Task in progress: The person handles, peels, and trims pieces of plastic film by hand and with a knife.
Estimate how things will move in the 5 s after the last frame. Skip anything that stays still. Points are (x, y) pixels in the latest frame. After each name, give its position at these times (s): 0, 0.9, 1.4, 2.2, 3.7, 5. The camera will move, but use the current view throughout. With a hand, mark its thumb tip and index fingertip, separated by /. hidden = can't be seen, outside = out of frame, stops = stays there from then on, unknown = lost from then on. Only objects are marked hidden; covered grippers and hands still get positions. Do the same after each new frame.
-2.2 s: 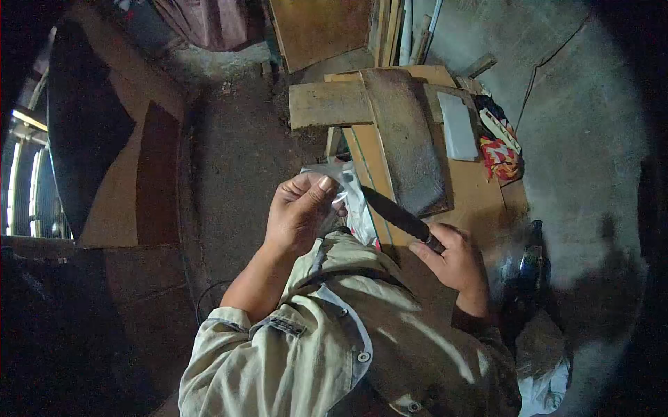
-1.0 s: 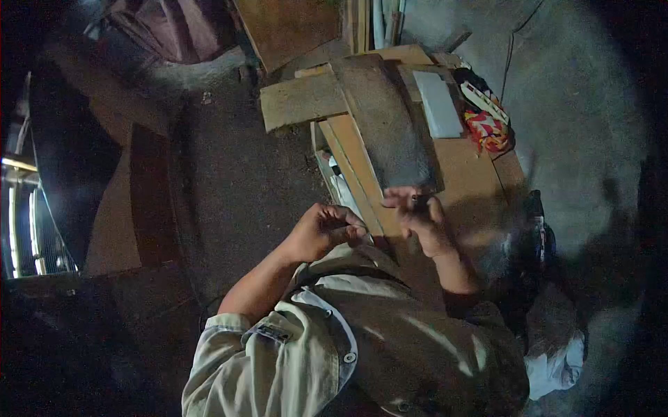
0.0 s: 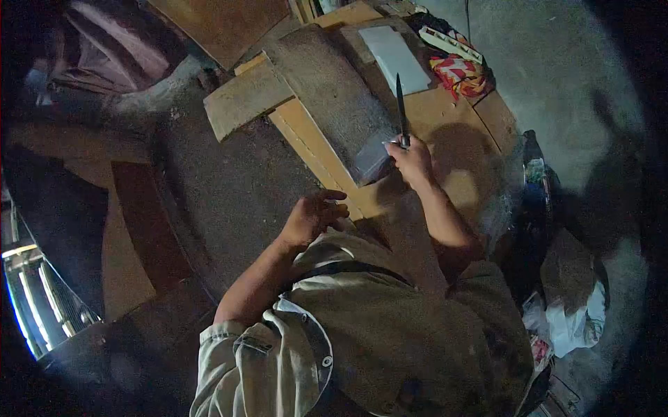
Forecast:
dark-bladed knife: (402, 120) (420, 179) (432, 182) (354, 170) (276, 188) (294, 177)
clear plastic film piece: hidden hidden hidden (309, 212) (249, 252) (256, 234)
left hand: (340, 210)/(344, 199) (325, 243)/(328, 221) (324, 231)/(326, 216) (259, 230)/(266, 227) (230, 268)/(253, 249) (242, 246)/(244, 244)
right hand: (388, 146)/(395, 146) (410, 206)/(422, 199) (416, 201)/(423, 198) (313, 221)/(319, 191) (260, 241)/(267, 223) (273, 213)/(282, 212)

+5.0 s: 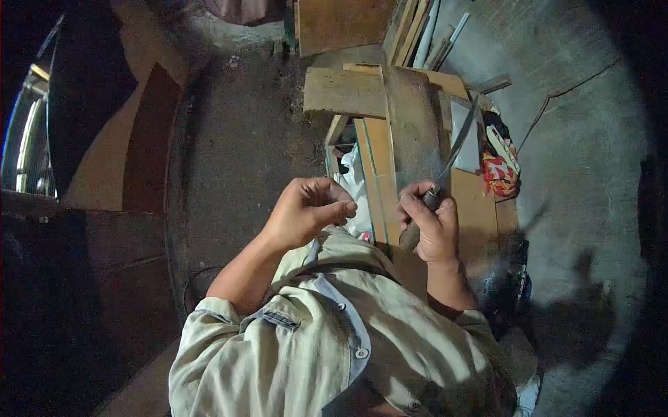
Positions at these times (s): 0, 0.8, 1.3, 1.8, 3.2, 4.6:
dark-bladed knife: (441, 179) (448, 178) (412, 175) (385, 176) (384, 135) (400, 138)
clear plastic film piece: (374, 203) (376, 198) (364, 206) (347, 198) (298, 168) (312, 166)
left hand: (351, 207)/(350, 207) (340, 194)/(341, 186) (348, 221)/(347, 222) (334, 201)/(337, 198) (270, 178)/(282, 175) (281, 179)/(279, 168)
right hand: (407, 195)/(406, 198) (412, 193)/(411, 192) (387, 184)/(384, 184) (354, 204)/(359, 190) (340, 164)/(354, 141) (358, 166)/(371, 144)

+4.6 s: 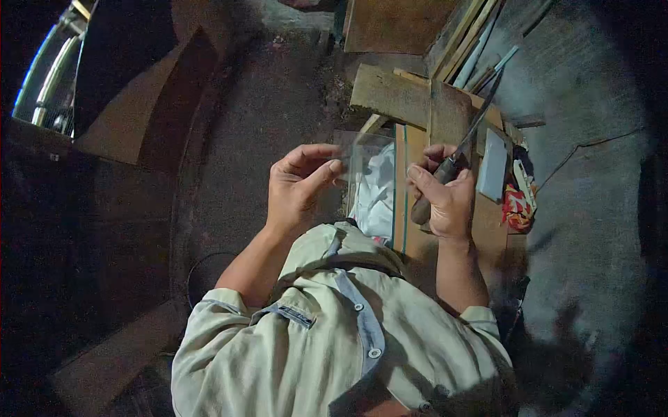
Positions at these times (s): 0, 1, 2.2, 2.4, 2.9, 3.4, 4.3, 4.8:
dark-bladed knife: (457, 153) (472, 162) (450, 186) (447, 188) (426, 221) (406, 209) (434, 204) (449, 191)
clear plastic film piece: (371, 158) (385, 166) (401, 198) (398, 200) (372, 176) (381, 201) (398, 209) (392, 198)
left hand: (338, 165)/(336, 153) (353, 172)/(356, 169) (387, 191)/(389, 194) (385, 194)/(386, 199) (357, 159)/(360, 168) (387, 215)/(384, 213) (394, 200)/(394, 201) (376, 188)/(376, 193)
right hand: (414, 170)/(429, 152) (433, 178)/(446, 160) (415, 199)/(425, 185) (413, 201)/(420, 188) (437, 245)/(449, 244) (420, 237)/(432, 229) (399, 234)/(407, 217) (417, 218)/(427, 194)

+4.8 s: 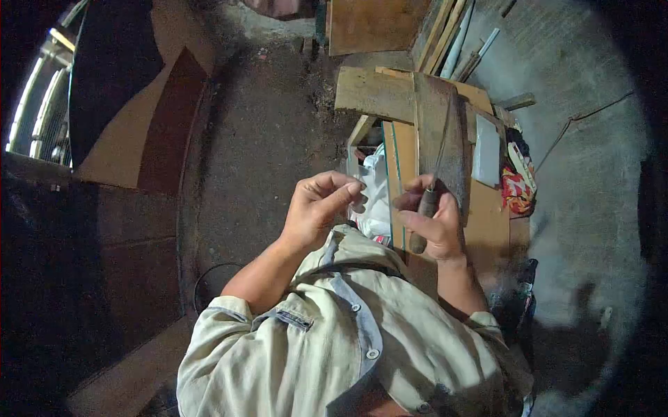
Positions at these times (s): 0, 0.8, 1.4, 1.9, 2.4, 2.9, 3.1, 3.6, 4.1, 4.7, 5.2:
dark-bladed knife: (433, 182) (448, 166) (447, 170) (444, 175) (409, 197) (399, 207) (398, 201) (402, 185) (425, 191) (443, 169) (439, 170)
clear plastic film piece: (376, 196) (358, 177) (370, 182) (380, 182) (355, 159) (336, 154) (338, 164) (358, 192) (387, 218) (370, 194) (368, 192)
left hand: (357, 188)/(359, 193) (312, 157)/(342, 175) (339, 180)/(355, 183) (368, 194)/(371, 197) (350, 165)/(350, 175) (342, 161)/(346, 170) (354, 171)/(357, 175) (367, 202)/(368, 204) (381, 226)/(381, 227) (326, 175)/(349, 184) (331, 184)/(337, 180)
right hand: (404, 213)/(412, 188) (406, 187)/(419, 167) (407, 190)/(419, 170) (407, 193)/(419, 173) (412, 224)/(417, 215) (408, 232)/(424, 230) (408, 226)/(423, 224) (419, 206)/(431, 203) (409, 210)/(406, 188) (404, 188)/(418, 168) (395, 187)/(413, 168)

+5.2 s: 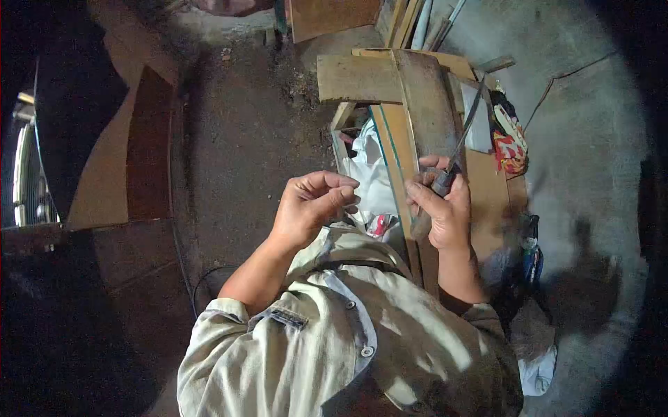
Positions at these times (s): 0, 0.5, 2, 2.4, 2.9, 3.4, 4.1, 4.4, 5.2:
dark-bladed knife: (453, 162) (408, 177) (505, 224) (506, 205) (482, 155) (499, 182) (490, 238) (484, 229) (484, 229)
clear plastic film piece: (381, 190) (353, 209) (427, 220) (446, 207) (442, 184) stops
left hand: (348, 192)/(353, 187) (300, 189)/(321, 196) (415, 218)/(415, 218) (431, 223)/(428, 221) (421, 226)/(419, 227) (408, 233)/(409, 226) (427, 240)/(423, 234) (418, 243)/(418, 232) (430, 241)/(429, 233)
right hand: (413, 185)/(425, 162) (390, 196)/(405, 174) (457, 223)/(464, 205) (467, 211)/(471, 198) (461, 174)/(463, 163) (471, 194)/(477, 194) (462, 240)/(466, 241) (492, 260)/(497, 270) (497, 255)/(500, 255)

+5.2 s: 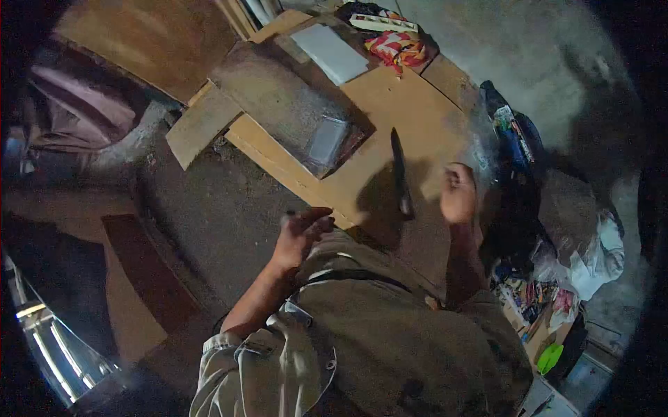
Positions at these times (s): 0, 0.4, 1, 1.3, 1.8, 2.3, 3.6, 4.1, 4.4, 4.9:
clear plastic film piece: (453, 175) (339, 208) (321, 201) (326, 198) (306, 201) (299, 212) (300, 195) (272, 180) (245, 189) (237, 192)
left hand: (325, 225)/(327, 214) (338, 217)/(335, 196) (297, 204)/(298, 190) (299, 213)/(297, 193) (280, 215)/(278, 205) (291, 238)/(289, 224) (258, 210)/(269, 205) (232, 199)/(244, 194) (203, 210)/(216, 202) (216, 215)/(222, 208)
right hand: (445, 171)/(449, 167) (355, 208)/(348, 199) (338, 208)/(341, 182) (335, 200)/(339, 175) (336, 196)/(338, 173) (320, 203)/(310, 194) (324, 184)/(331, 156) (301, 162)/(309, 130) (273, 162)/(277, 130) (255, 182)/(260, 151)

